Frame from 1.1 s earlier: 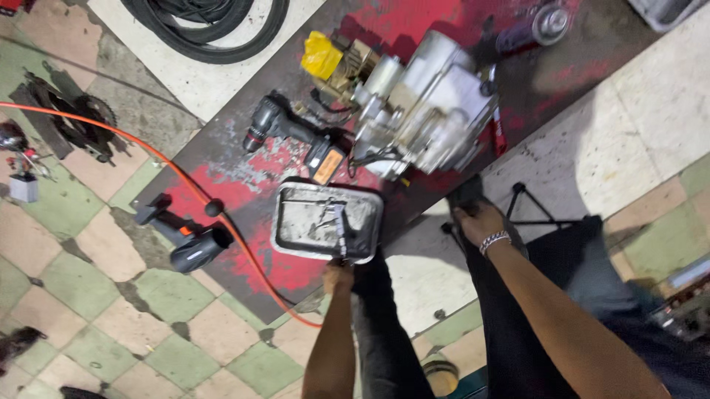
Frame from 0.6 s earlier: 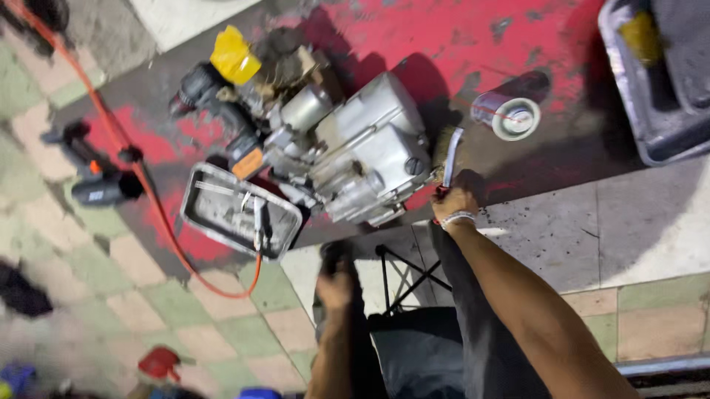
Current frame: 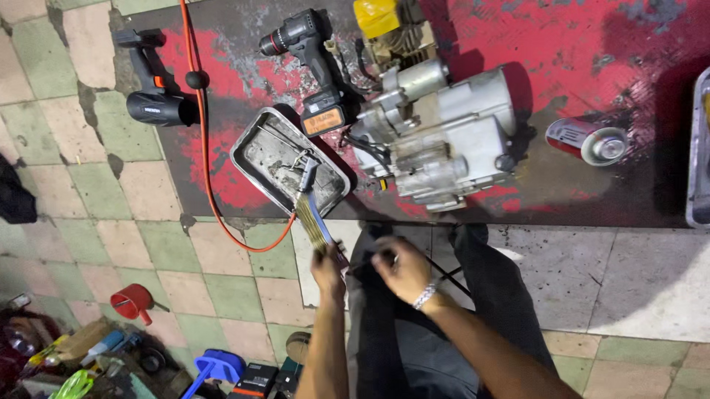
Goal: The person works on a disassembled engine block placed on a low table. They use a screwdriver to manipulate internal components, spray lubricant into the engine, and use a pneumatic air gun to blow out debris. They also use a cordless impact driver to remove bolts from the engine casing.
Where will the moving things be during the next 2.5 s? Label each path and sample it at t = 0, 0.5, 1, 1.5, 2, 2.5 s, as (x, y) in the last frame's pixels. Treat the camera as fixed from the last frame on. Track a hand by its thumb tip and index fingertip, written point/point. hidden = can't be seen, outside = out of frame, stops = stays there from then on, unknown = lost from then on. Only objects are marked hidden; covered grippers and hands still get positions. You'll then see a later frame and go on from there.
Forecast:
silver engine block: (435, 127) (454, 134) (438, 145) (446, 154) (411, 178) (442, 141)
wire brush with red handle: (318, 231) (296, 179) stops
left hand: (331, 245)/(335, 244) (351, 185)/(355, 182) (354, 156)/(373, 148) (363, 150)/(377, 148) (330, 179)/(343, 176) (451, 73)/(420, 69)
right hand: (375, 259)/(379, 245) (507, 146)/(551, 147) (528, 139)/(536, 142) (533, 175)/(524, 189) (495, 176)/(494, 190) (503, 156)/(485, 167)

